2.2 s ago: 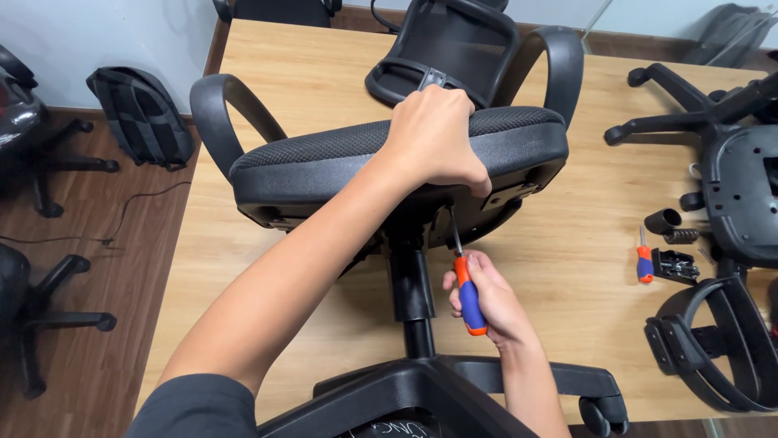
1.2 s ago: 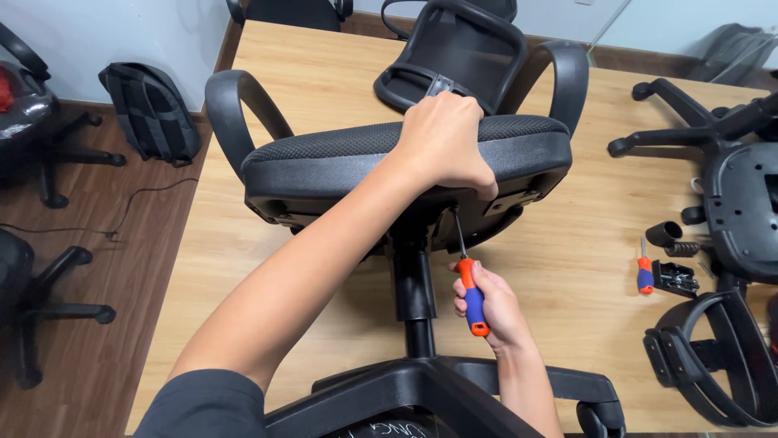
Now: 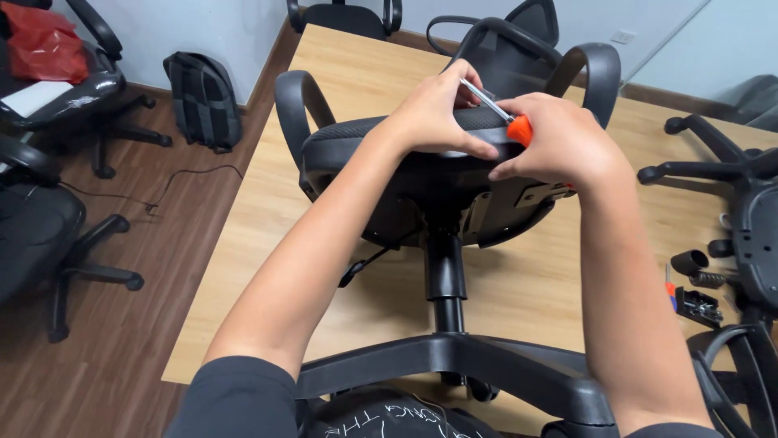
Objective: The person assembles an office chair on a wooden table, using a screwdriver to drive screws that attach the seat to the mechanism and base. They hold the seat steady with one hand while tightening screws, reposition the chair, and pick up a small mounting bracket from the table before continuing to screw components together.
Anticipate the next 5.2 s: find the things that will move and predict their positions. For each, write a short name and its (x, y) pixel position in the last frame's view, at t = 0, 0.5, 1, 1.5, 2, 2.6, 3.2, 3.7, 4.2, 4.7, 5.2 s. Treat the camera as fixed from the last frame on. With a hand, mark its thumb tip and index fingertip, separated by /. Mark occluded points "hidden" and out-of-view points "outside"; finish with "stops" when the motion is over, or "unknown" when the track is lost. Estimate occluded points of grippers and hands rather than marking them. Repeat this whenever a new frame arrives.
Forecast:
orange and blue screwdriver: (519, 129) (545, 141) (531, 149) (368, 191) (330, 233) (325, 246) (341, 223) (365, 208) (458, 220) (453, 241) (452, 255)
small black screw: hidden hidden hidden hidden hidden hidden (289, 231) (317, 220) (388, 221) hidden hidden
left hand: (488, 154)/(476, 84) (362, 184)/(350, 107) (370, 161)/(353, 109) (329, 178)/(317, 129) (280, 235)/(280, 228) (288, 279)/(295, 275) (279, 228)/(288, 221) (306, 215)/(317, 210) (388, 230)/(390, 215) (394, 265)/(396, 263) (392, 255)/(391, 252)
right hand: (498, 179)/(495, 98) (534, 192)/(531, 114) (502, 192)/(519, 112) (360, 210)/(345, 181) (334, 249)/(329, 232) (335, 261)/(328, 247) (326, 241)/(329, 224) (351, 219)/(350, 215) (449, 213)/(440, 220) (445, 243)/(435, 243) (443, 257)/(438, 261)

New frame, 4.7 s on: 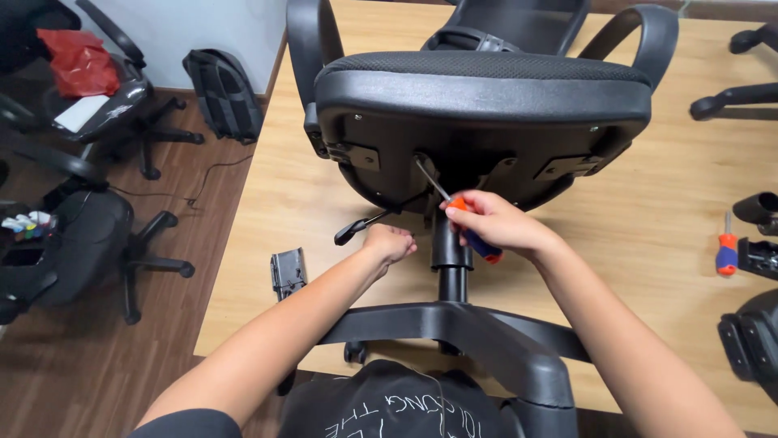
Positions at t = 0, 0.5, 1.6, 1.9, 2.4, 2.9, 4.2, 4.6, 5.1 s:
orange and blue screwdriver: (458, 208) (460, 222) (457, 233) (455, 236) stops
left hand: (410, 238)/(412, 236) (408, 228)/(408, 226) (412, 210)/(410, 207) (407, 204)/(409, 196) (409, 214)/(405, 210) (412, 221)/(406, 218) (409, 211)/(400, 208) (416, 213)/(406, 213) (416, 214)/(408, 211)
right hand: (449, 211)/(441, 212) (450, 225)/(447, 230) (447, 235)/(444, 240) stops

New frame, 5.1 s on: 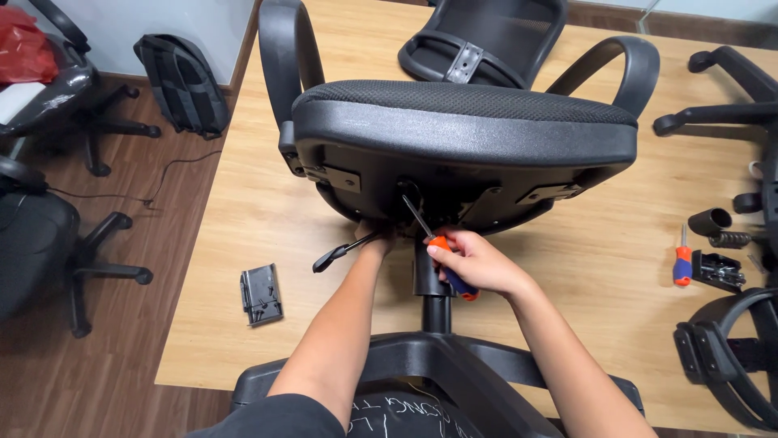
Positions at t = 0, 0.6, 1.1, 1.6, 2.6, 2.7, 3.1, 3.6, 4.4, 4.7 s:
orange and blue screwdriver: (438, 247) (435, 246) (444, 207) (437, 124) (428, 114) (427, 113) (428, 112) (429, 113) (430, 118) (432, 121)
left hand: (398, 218)/(389, 214) (398, 224)/(399, 220) (404, 221)/(390, 209) (402, 226)/(396, 219) (405, 222)/(397, 212) (403, 217)/(400, 217) (395, 210)/(392, 209) (403, 210)/(405, 217) (403, 212)/(409, 216) (407, 219)/(403, 222)
right hand: (430, 250)/(425, 250) (427, 249)/(422, 249) (418, 224)/(429, 192) (449, 163)/(412, 71) (449, 163)/(437, 102) (447, 160)/(436, 99) (451, 162)/(437, 101) (451, 161)/(440, 104) (452, 167)/(440, 107) (454, 166)/(441, 107)

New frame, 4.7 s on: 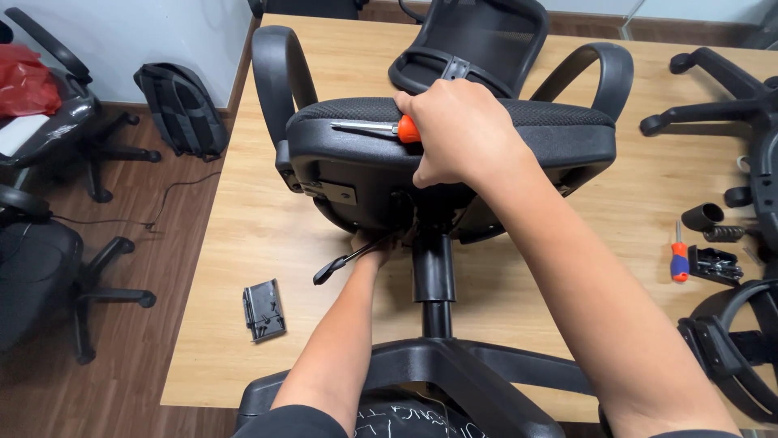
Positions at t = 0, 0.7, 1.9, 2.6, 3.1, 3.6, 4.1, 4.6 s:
black office chair with armrests: (435, 201) (433, 168) stops
orange and blue screwdriver: (408, 129) (351, 188) (314, 254) (324, 259) (330, 253) (327, 245) (324, 243) (322, 241)
left hand: (397, 226)/(393, 229) (393, 270)/(374, 268) (296, 290)/(303, 280) (278, 281)/(281, 272) (310, 283)/(306, 276) (290, 265)/(282, 255) (292, 256)/(290, 246) (288, 255)/(289, 245)
right hand: (433, 171)/(416, 115) (364, 191)/(324, 162) (307, 269)/(316, 258) (318, 272)/(329, 260) (317, 265)/(332, 250) (314, 257)/(327, 246) (311, 254)/(324, 249) (309, 255)/(321, 251)

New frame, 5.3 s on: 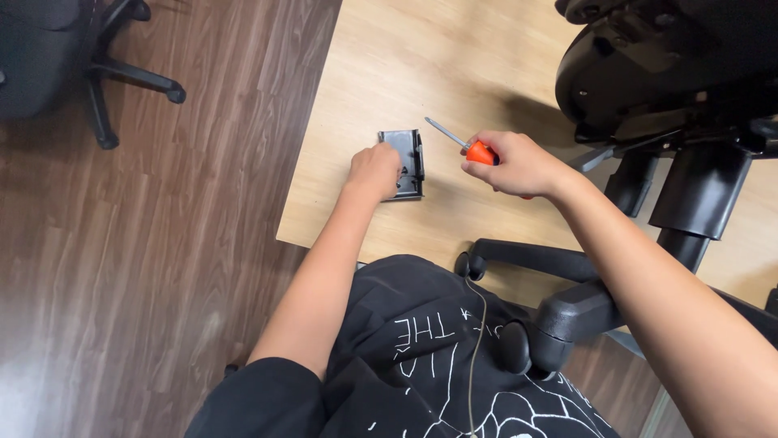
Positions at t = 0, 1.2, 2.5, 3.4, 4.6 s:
left hand: (386, 181)/(393, 178) (400, 182)/(399, 177) (420, 193)/(418, 184) (417, 194)/(418, 174) (391, 179)/(405, 159)

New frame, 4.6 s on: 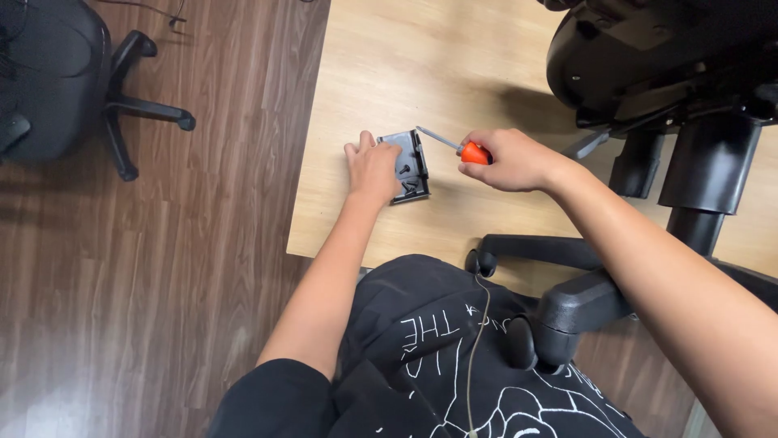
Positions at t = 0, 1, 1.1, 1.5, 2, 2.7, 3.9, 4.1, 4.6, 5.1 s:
orange and blue screwdriver: (474, 153) (474, 152) (475, 152) (473, 150) (481, 136) (761, 168) (698, 218) (655, 218) (614, 214) (596, 217)
small black screw: hidden hidden hidden (414, 147) (421, 128) (677, 106) hidden hidden hidden hidden
left hand: (388, 178)/(399, 156) (405, 179)/(408, 170) (406, 177)/(410, 169) (414, 155)/(416, 143) (421, 136)/(425, 119) (667, 119)/(692, 107) (650, 165)/(641, 161) (610, 167)/(599, 172) (583, 149)/(583, 165) (587, 150)/(588, 165)
right hand: (461, 169)/(466, 157) (461, 169)/(466, 156) (462, 169)/(466, 156) (458, 167)/(462, 158) (464, 153)/(463, 142) (718, 188)/(732, 159) (701, 212)/(677, 212) (659, 215)/(636, 211) (617, 215)/(597, 210) (600, 217)/(582, 213)

